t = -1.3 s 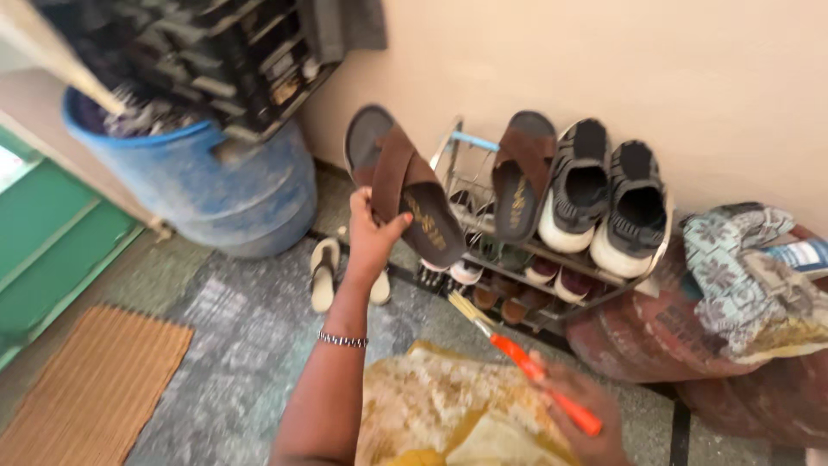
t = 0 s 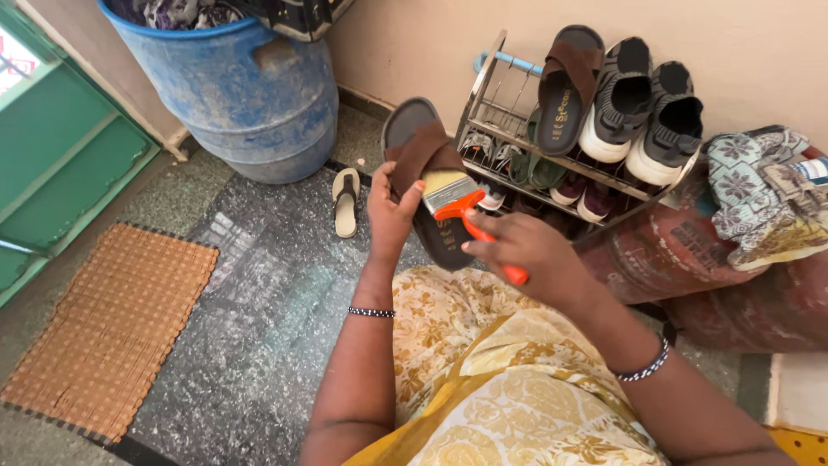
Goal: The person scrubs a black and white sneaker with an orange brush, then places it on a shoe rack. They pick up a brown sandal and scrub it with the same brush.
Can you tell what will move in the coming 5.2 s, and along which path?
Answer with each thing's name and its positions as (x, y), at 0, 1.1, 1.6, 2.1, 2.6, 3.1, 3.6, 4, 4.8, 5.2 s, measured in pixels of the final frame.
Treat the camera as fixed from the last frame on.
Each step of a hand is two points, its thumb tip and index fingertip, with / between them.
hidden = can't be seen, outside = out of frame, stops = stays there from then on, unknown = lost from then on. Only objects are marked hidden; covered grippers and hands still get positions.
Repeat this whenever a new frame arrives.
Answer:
brown cross-strap sandal: (428, 181) (414, 168) (432, 180) (465, 194) (454, 203) (440, 193) (426, 185) (424, 191) (440, 219) (439, 222)
orange-handled paintbrush: (468, 217) (530, 248) (458, 242) (479, 225) (483, 264) (527, 245) (534, 263) (569, 250) (592, 211) (578, 215)
left hand: (420, 183)/(401, 163) (411, 185)/(390, 172) (418, 195)/(405, 177) (451, 213)/(438, 187) (463, 226)/(443, 207) (439, 212)/(415, 196) (432, 205)/(405, 191) (420, 201)/(397, 190) (398, 211)/(404, 185) (403, 210)/(408, 187)
right hand: (484, 262)/(476, 250) (543, 240)/(539, 239) (474, 295)/(458, 279) (492, 280)/(479, 258) (476, 290)/(479, 279) (543, 252)/(537, 238) (557, 255)/(550, 244) (570, 250)/(569, 239) (639, 219)/(639, 208) (607, 243)/(605, 231)

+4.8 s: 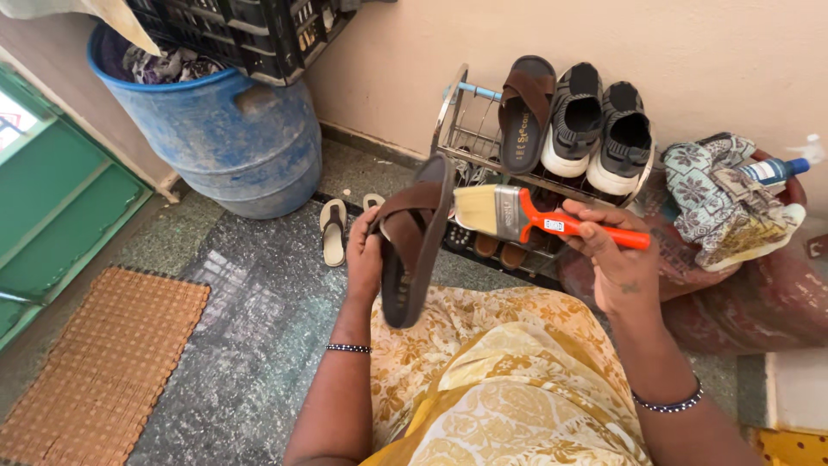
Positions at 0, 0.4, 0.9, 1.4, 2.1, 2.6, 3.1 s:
brown cross-strap sandal: (417, 239) (417, 243) (428, 249) (431, 255) (439, 244) (446, 239) (440, 235)
orange-handled paintbrush: (546, 221) (530, 225) (508, 257) (510, 300) (555, 219) (552, 196) (513, 201)
left hand: (376, 235)/(380, 210) (382, 233)/(386, 212) (395, 233)/(398, 218) (401, 235)/(405, 219) (406, 253)/(416, 226) (424, 254)/(427, 234) (422, 271)/(426, 242)
right hand: (588, 225)/(587, 216) (557, 249)/(556, 238) (542, 260)/(533, 249) (549, 305)/(540, 296) (573, 247)/(581, 234) (546, 233)/(549, 227) (521, 227)/(527, 217)

